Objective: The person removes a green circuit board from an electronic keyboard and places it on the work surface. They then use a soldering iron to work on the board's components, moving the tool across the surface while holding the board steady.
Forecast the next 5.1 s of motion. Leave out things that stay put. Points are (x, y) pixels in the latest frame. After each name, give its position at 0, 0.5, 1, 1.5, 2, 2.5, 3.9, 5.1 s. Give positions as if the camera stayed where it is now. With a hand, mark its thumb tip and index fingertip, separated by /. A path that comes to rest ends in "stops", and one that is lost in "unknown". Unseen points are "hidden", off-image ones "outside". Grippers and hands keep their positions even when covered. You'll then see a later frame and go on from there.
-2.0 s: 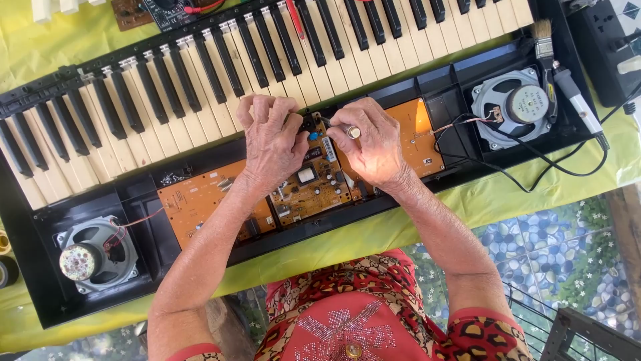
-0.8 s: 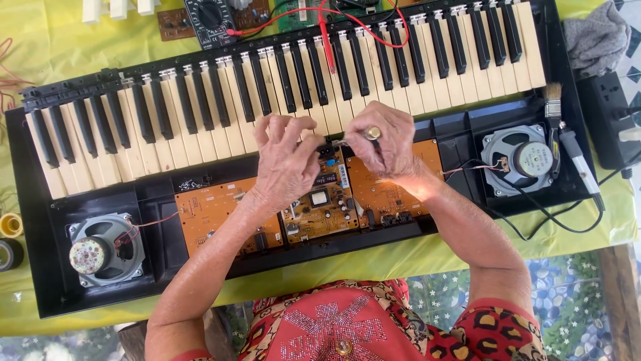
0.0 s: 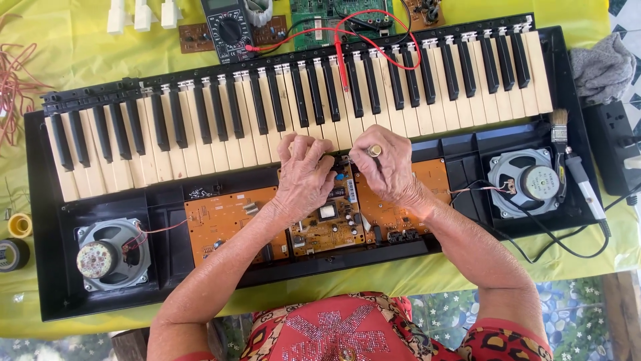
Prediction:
green circuit board with tan component side: (324, 208) (324, 208) (324, 208) (324, 208) (324, 208) (317, 206) (289, 209) (331, 195)
clear-handled tester screwdriver: (367, 152) (364, 160) (353, 180) (388, 158) (465, 252) (508, 243) (463, 215) (463, 215)
left hand: (331, 173)/(326, 169) (330, 173)/(326, 170) (331, 174)/(325, 173) (311, 193)/(302, 190) (253, 269)/(247, 263) (309, 218)/(294, 221) (273, 219)/(264, 221) (251, 211)/(272, 190)
right hand: (353, 148)/(356, 152) (354, 156)/(355, 157) (343, 183)/(344, 176) (397, 156)/(404, 168) (464, 268)/(470, 248) (505, 245)/(513, 239) (389, 238)/(396, 222) (345, 189)/(349, 177)

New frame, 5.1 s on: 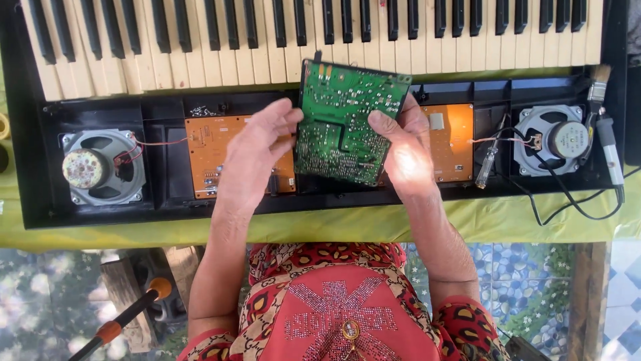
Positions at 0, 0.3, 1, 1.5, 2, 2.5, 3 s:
green circuit board with tan component side: (350, 123) (342, 136) (340, 137) (364, 112) (350, 117) (339, 141) (337, 139)
left hand: (268, 116)/(290, 102) (283, 152)/(291, 117) (292, 163)/(300, 123) (314, 156)/(327, 107) (306, 153)/(308, 115) (299, 153)/(293, 116) (304, 150)/(300, 118)
right hand: (374, 109)/(380, 96) (362, 119)/(374, 88) (365, 137)/(381, 98) (387, 122)/(402, 79) (378, 134)/(396, 86) (360, 151)/(375, 112) (354, 143)/(365, 109)

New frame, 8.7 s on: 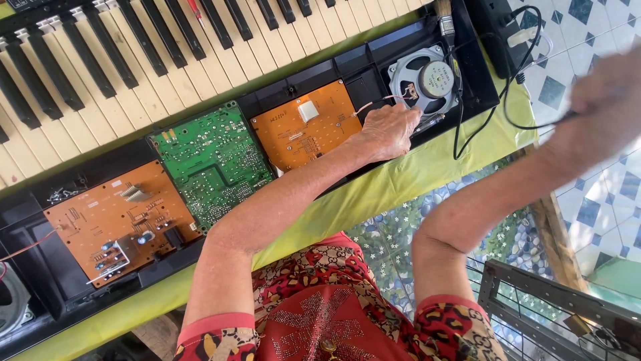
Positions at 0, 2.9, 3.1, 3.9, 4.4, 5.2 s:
clear-handled tester screwdriver: (425, 125) outside outside outside stops
grey and white corded soldering iron: (604, 98) hidden (339, 25) (314, 56) (207, 167) (51, 213)
left hand: (397, 140)/(409, 128) outside outside outside (206, 222)/(196, 181) (65, 253)/(91, 225)

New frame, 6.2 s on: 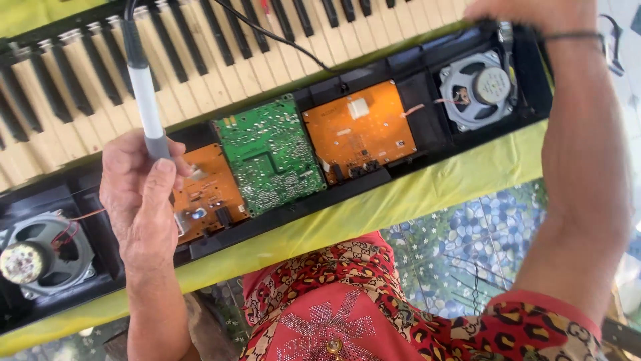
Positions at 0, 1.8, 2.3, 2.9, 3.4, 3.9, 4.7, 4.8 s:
grey and white corded soldering iron: (154, 135) (137, 67) (195, 2) (115, 57) (102, 82) (64, 73) (248, 120) (249, 122)
left hand: (165, 160)/(157, 138) (106, 11)/(146, 36) outside (74, 15)/(116, 33) (81, 46)/(106, 58) (70, 53)/(111, 77) (242, 101)/(240, 100) (252, 99)/(242, 104)

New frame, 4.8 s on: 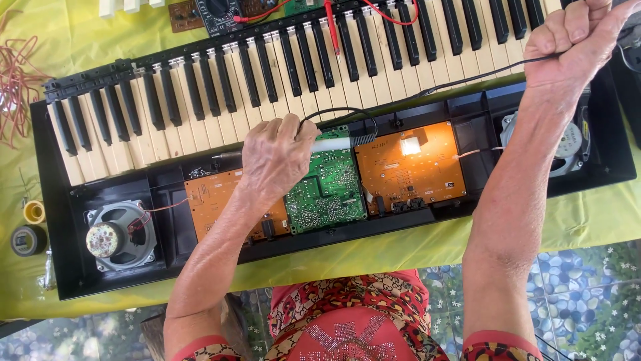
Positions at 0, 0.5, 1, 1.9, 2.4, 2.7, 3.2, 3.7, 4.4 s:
grey and white corded soldering iron: (309, 147) (299, 135) (300, 137) (316, 152) (312, 158) (311, 153) (283, 155) (331, 147) (355, 118)
left hand: (315, 128)/(305, 131) (297, 108)/(288, 121) (312, 119)/(298, 120) (332, 129)/(314, 137) (326, 132)/(311, 140) (323, 131)/(310, 129) (310, 140)/(300, 108) (325, 108)/(327, 92) (305, 117)/(307, 119)
right hand: (633, 3)/(590, 1) outside/(571, 30) (404, 120)/(379, 83) (375, 110)/(361, 105) (357, 95)/(357, 99) (346, 135)/(336, 121) (390, 46)/(368, 59) (356, 170)/(334, 115) (358, 129)/(359, 112)

